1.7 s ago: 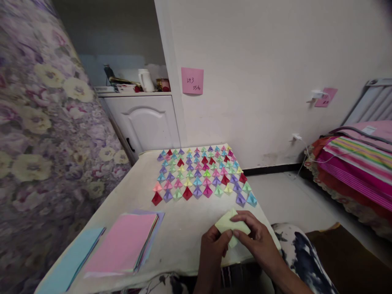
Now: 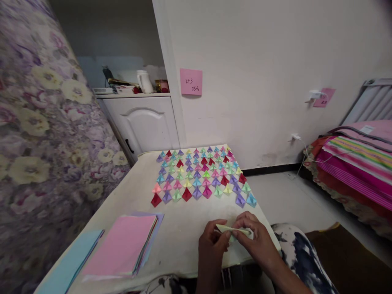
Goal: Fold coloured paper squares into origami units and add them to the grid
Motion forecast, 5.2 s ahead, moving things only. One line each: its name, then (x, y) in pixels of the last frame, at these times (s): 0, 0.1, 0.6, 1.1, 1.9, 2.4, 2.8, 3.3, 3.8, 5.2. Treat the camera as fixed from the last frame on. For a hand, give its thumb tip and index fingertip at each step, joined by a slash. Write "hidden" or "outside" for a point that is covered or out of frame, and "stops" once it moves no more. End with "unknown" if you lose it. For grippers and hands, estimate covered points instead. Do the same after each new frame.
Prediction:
pale yellow-green origami paper: (233, 230) (233, 230) (233, 235) (231, 231) (228, 229) (227, 229) (226, 230) (224, 228) (226, 229) (231, 224)
left hand: (230, 231)/(226, 224) (229, 231)/(227, 229) (223, 225)/(225, 239) (230, 232)/(230, 235) (231, 233)/(229, 233) (231, 233)/(228, 233) (231, 234)/(228, 235) (232, 233)/(229, 233) (228, 238)/(230, 223) (228, 230)/(227, 232)
right hand: (234, 230)/(234, 234) (235, 231)/(236, 235) (236, 231)/(237, 236) (235, 229)/(238, 236) (238, 229)/(234, 226) (238, 229)/(236, 227) (238, 230)/(236, 230) (235, 229)/(230, 231) (232, 234)/(223, 231) (235, 231)/(233, 208)

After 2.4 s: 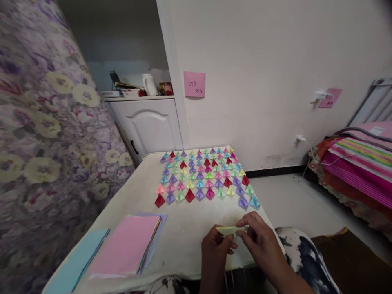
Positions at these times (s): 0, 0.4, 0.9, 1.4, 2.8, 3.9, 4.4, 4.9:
pale yellow-green origami paper: (230, 231) (230, 232) (228, 230) (229, 231) (234, 226) (237, 232) (238, 233) (234, 239)
left hand: (234, 235)/(231, 235) (234, 236)/(232, 237) (235, 235)/(232, 234) (231, 240)/(233, 225) (232, 231)/(230, 233) (235, 241)/(230, 240) (232, 240)/(234, 245) (230, 246)/(225, 247)
right hand: (242, 231)/(239, 229) (242, 232)/(240, 232) (238, 231)/(233, 233) (235, 236)/(226, 233) (238, 233)/(237, 210) (237, 235)/(239, 234) (237, 234)/(242, 240) (233, 239)/(238, 245)

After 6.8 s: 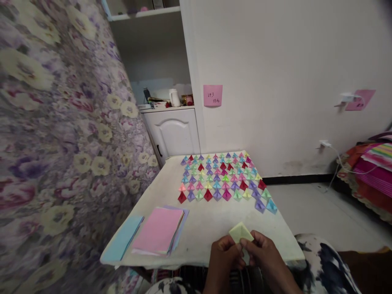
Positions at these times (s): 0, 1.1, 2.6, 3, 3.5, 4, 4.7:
pale yellow-green origami paper: (241, 235) (241, 239) (236, 237) (237, 240) (239, 241) stops
left hand: (243, 244)/(242, 253) (244, 242)/(244, 245) (239, 241)/(240, 241) (243, 244)/(242, 248) (245, 244)/(245, 249) (246, 247)/(245, 251) (236, 245)/(244, 248)
right hand: (240, 240)/(245, 248) (239, 236)/(242, 244) (242, 239)/(243, 233) (241, 238)/(240, 234) (242, 241)/(240, 242) (242, 244)/(238, 245) (246, 247)/(237, 247)

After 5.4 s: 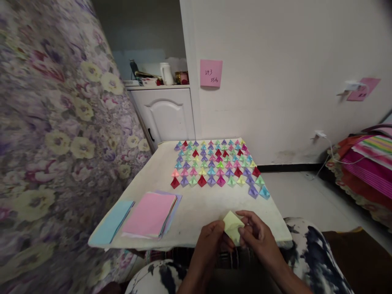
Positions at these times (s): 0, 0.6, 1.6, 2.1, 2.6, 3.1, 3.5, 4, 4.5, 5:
pale yellow-green origami paper: (233, 226) (231, 225) (229, 226) (230, 225) (229, 225) (226, 223) (225, 222) stops
left hand: (226, 220)/(233, 232) (232, 224)/(234, 232) (232, 230)/(231, 231) (233, 229)/(232, 233) (234, 228)/(231, 233) (230, 225)/(230, 228) (228, 223)/(229, 228) (227, 224)/(229, 227) (231, 226)/(230, 224) (233, 227)/(232, 224)
right hand: (238, 227)/(236, 216) (234, 229)/(240, 234) (236, 228)/(235, 231) (233, 227)/(235, 232) (234, 224)/(237, 231) (237, 221)/(237, 231) (231, 231)/(235, 237) (230, 231)/(234, 236) (236, 226)/(239, 227) (233, 225)/(229, 219)

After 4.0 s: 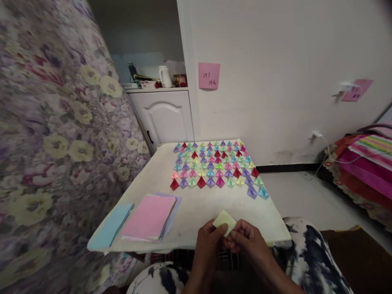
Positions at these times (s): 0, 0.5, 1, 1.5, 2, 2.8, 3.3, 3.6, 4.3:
left hand: (227, 224)/(229, 228) (231, 226)/(229, 224) (233, 228)/(231, 225) (231, 227)/(229, 225) (231, 226)/(223, 215) (226, 221)/(224, 225) (231, 225)/(228, 228) stops
right hand: (229, 231)/(233, 237) (236, 227)/(238, 227) (232, 226)/(228, 220) (232, 226)/(227, 220) (231, 225)/(228, 224) (232, 226)/(230, 226) (233, 224)/(232, 225) (235, 225)/(232, 223) (234, 222)/(235, 225)

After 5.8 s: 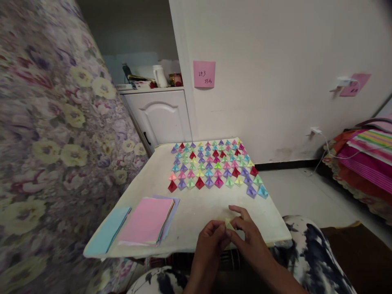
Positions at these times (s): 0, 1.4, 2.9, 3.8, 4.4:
pale yellow-green origami paper: (229, 225) (231, 225) (227, 187) stops
left hand: (225, 225)/(225, 226) (226, 222)/(231, 228) (231, 189)/(229, 194) (233, 193)/(233, 196) (228, 190)/(231, 195)
right hand: (230, 229)/(233, 236) (233, 222)/(236, 227) (232, 182)/(231, 184) (232, 190)/(234, 192) (233, 190)/(235, 197)

